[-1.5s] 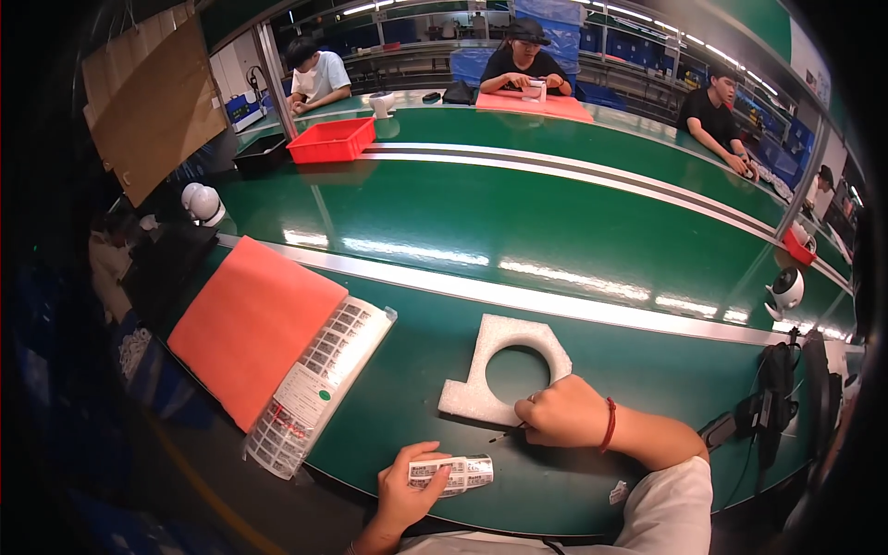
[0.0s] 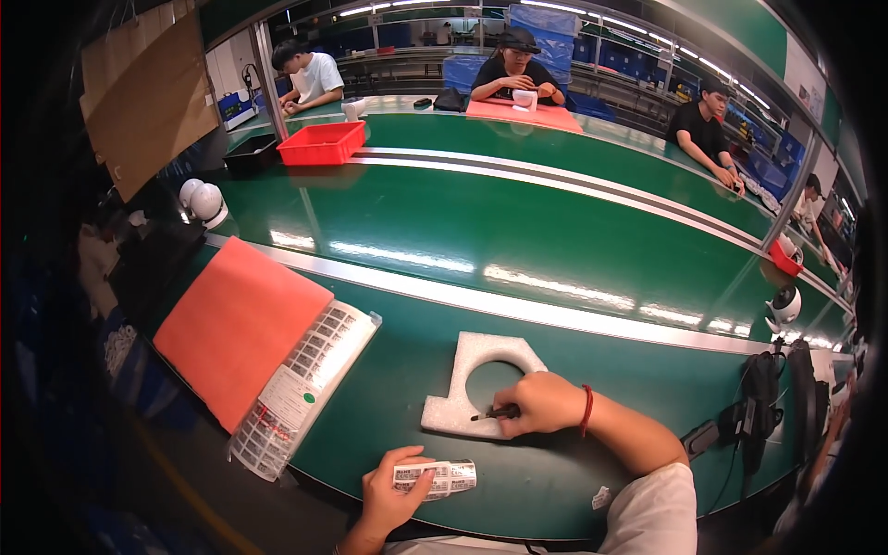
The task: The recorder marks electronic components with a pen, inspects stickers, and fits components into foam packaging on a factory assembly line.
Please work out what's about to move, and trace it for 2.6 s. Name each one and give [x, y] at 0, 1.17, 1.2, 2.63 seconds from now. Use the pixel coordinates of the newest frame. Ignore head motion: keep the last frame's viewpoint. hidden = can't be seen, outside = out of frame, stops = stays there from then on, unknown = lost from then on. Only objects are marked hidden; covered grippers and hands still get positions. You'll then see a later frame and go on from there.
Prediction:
black pen-like tweezers: [495, 413] [477, 418] [477, 418] [478, 426]

